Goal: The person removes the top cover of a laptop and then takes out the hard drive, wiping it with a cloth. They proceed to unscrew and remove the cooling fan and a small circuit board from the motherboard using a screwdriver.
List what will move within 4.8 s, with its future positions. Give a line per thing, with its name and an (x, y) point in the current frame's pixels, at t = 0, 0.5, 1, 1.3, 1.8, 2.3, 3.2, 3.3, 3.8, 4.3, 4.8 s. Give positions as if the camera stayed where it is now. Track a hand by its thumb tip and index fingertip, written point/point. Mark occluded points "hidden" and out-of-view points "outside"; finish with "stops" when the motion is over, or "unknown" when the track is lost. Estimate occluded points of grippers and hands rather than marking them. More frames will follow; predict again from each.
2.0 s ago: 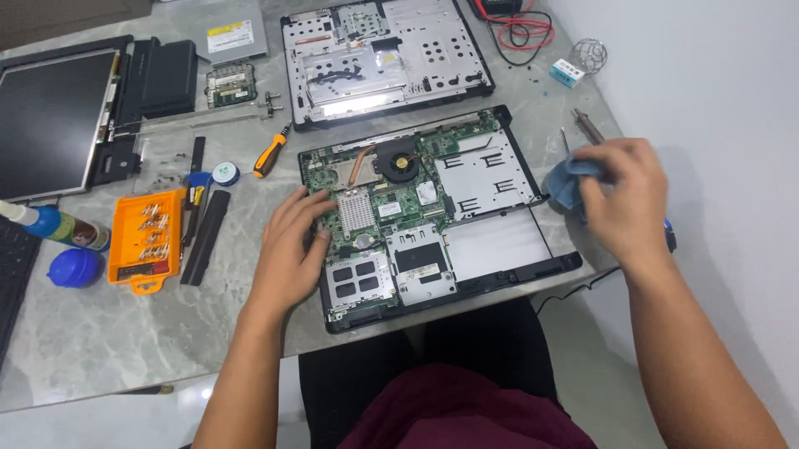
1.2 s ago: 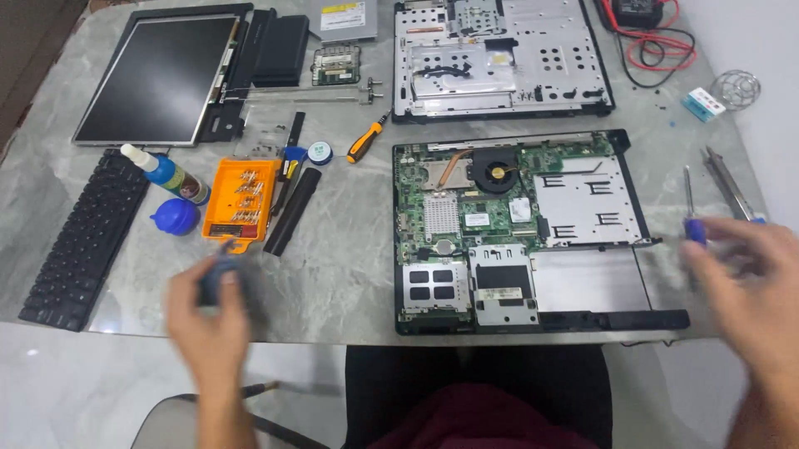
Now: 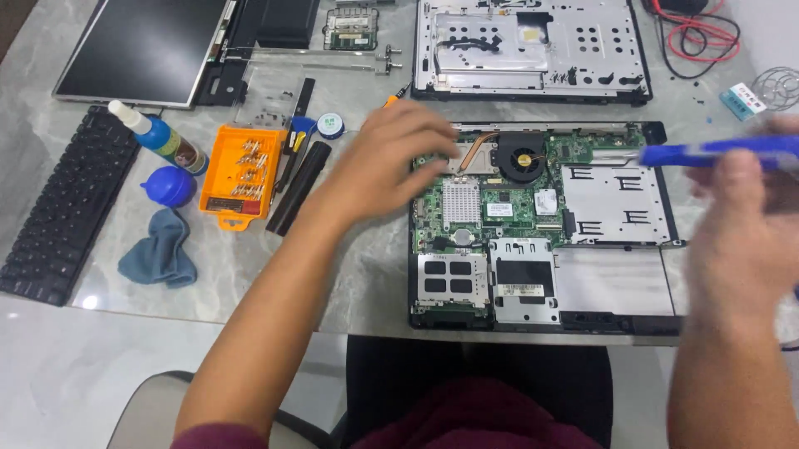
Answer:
blue-handled screwdriver: (680, 156) (372, 36) (396, 61) (405, 72) (405, 85) (410, 92) (398, 82) (403, 94) (408, 90) (411, 74) (423, 86)
left hand: (442, 166)/(453, 154) (446, 216)/(462, 169) (446, 219)/(461, 169) (446, 220)/(462, 169) (444, 219)/(462, 168) (445, 220)/(462, 169) (446, 220)/(466, 163) (446, 220)/(467, 160) (446, 220)/(464, 169) stops
right hand: (734, 151)/(767, 128) (480, 193)/(512, 130) (470, 198)/(498, 138) (469, 196)/(496, 139) (461, 198)/(477, 156) (455, 204)/(473, 153) (476, 176)/(471, 137) (466, 198)/(465, 151) (464, 194)/(474, 156) (486, 177)/(477, 142) (470, 183)/(477, 148)

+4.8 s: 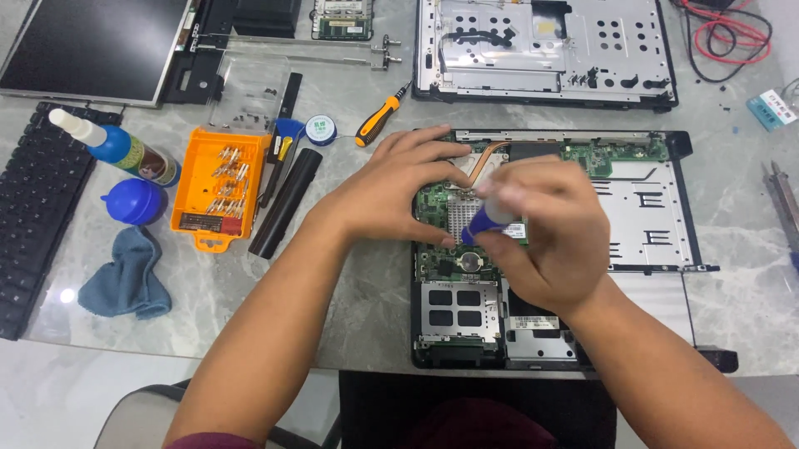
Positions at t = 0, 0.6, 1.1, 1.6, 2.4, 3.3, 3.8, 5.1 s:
blue-handled screwdriver: (483, 221) (483, 221) (486, 214) (495, 211) (488, 215) (500, 210) (504, 209) (569, 130)
left hand: (452, 248)/(472, 191) (452, 247)/(473, 189) (451, 249)/(468, 190) (452, 248)/(467, 200) (452, 250)/(466, 201) (452, 250)/(466, 200) (448, 254)/(466, 200) (454, 176)/(454, 172)
right hand: (489, 231)/(501, 194) (489, 233)/(501, 191) (512, 227)/(503, 185) (516, 218)/(516, 181) (494, 222)/(505, 183) (514, 222)/(520, 178) (532, 207)/(535, 172) (646, 111)/(662, 86)

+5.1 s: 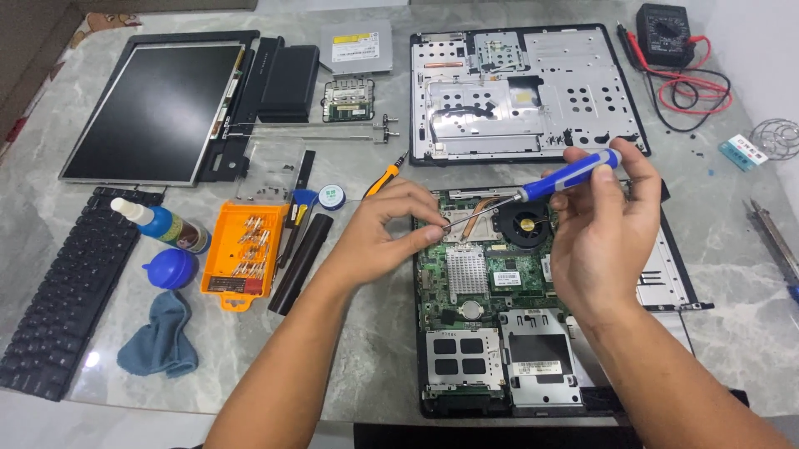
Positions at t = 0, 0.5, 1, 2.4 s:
blue-handled screwdriver: (543, 187) (545, 187) (530, 195) (544, 213)
left hand: (444, 233)/(445, 229) (416, 213)/(406, 209) (268, 168)/(274, 167) (393, 387)/(382, 353)
right hand: (605, 169)/(616, 147) (602, 170)/(619, 149) (581, 172)/(600, 150) (591, 173)/(609, 145)

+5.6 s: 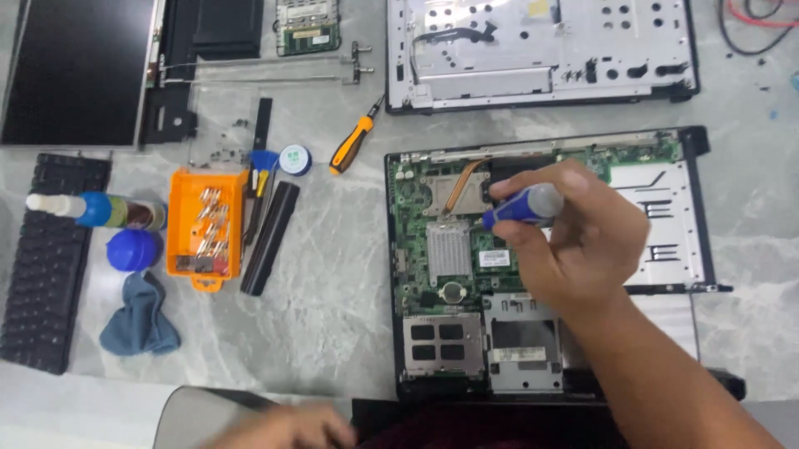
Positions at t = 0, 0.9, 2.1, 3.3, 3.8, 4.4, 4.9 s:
blue-handled screwdriver: (509, 211) (480, 198) (466, 202) (474, 228) (466, 214) (469, 238) (472, 218)
left hand: outside (454, 200)/(453, 198) (446, 213)/(455, 213) (437, 243)/(447, 213) (449, 286)/(441, 229) (465, 275)/(443, 229) (460, 277)/(436, 225)
right hand: (498, 220)/(563, 173) (475, 212)/(504, 168) (497, 210)/(484, 177) (457, 244)/(466, 209) (447, 231)/(438, 185) (466, 225)/(447, 167) (475, 214)/(471, 158)

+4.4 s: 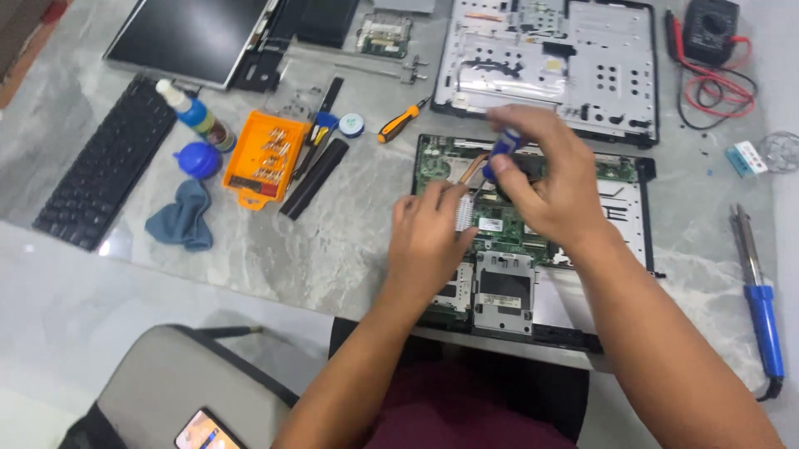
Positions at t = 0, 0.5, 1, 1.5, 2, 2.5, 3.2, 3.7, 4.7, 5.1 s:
blue-handled screwdriver: (496, 162) (498, 156) (504, 155) (506, 153) (512, 148) (521, 132) (481, 145) (566, 206) (624, 250) (642, 277)
left hand: (472, 232)/(465, 188) (468, 232)/(462, 179) (476, 238)/(457, 180) (473, 237)/(453, 182) (471, 238)/(448, 180) (449, 205)/(440, 179) (296, 125)/(285, 104) (284, 96)/(280, 81) (451, 243)/(456, 187) (457, 242)/(454, 185)
right hand: (495, 154)/(494, 108) (499, 158)/(509, 107) (500, 167)/(514, 114) (507, 147)/(508, 109) (519, 140)/(521, 101) (551, 115)/(573, 72) (519, 127)/(527, 92) (598, 198)/(614, 170) (672, 237)/(685, 223) (695, 266)/(705, 253)

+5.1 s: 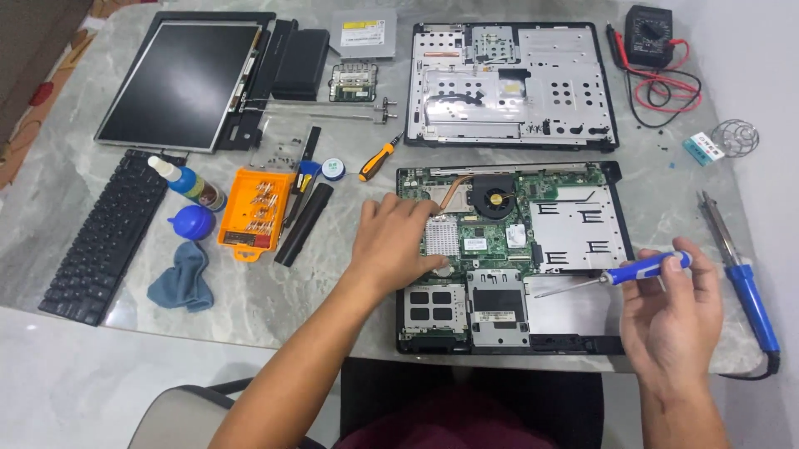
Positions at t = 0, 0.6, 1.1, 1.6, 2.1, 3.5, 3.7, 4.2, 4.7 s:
blue-handled screwdriver: (625, 273) (625, 273) (625, 273) (626, 273) (604, 267) (609, 263) (605, 254) (614, 245) (601, 301)
small silver finned heatsink: (441, 236) (441, 233) (441, 234) (436, 231) (285, 206) (549, 218) (542, 211) (546, 199) (533, 221)
left hand: (448, 264)/(437, 212) (450, 260)/(438, 211) (449, 259)/(436, 216) (439, 260)/(428, 201) (257, 239)/(299, 176) (538, 235)/(538, 199) (535, 229)/(534, 219) (535, 208)/(541, 189) (540, 238)/(559, 182)
right hand: (670, 257)/(678, 243) (667, 260)/(678, 243) (666, 260)/(676, 246) (665, 260)/(677, 241) (639, 243)/(645, 224) (572, 240)/(576, 256) (567, 234)/(569, 254) (564, 225)/(572, 211) (550, 256)/(571, 255)

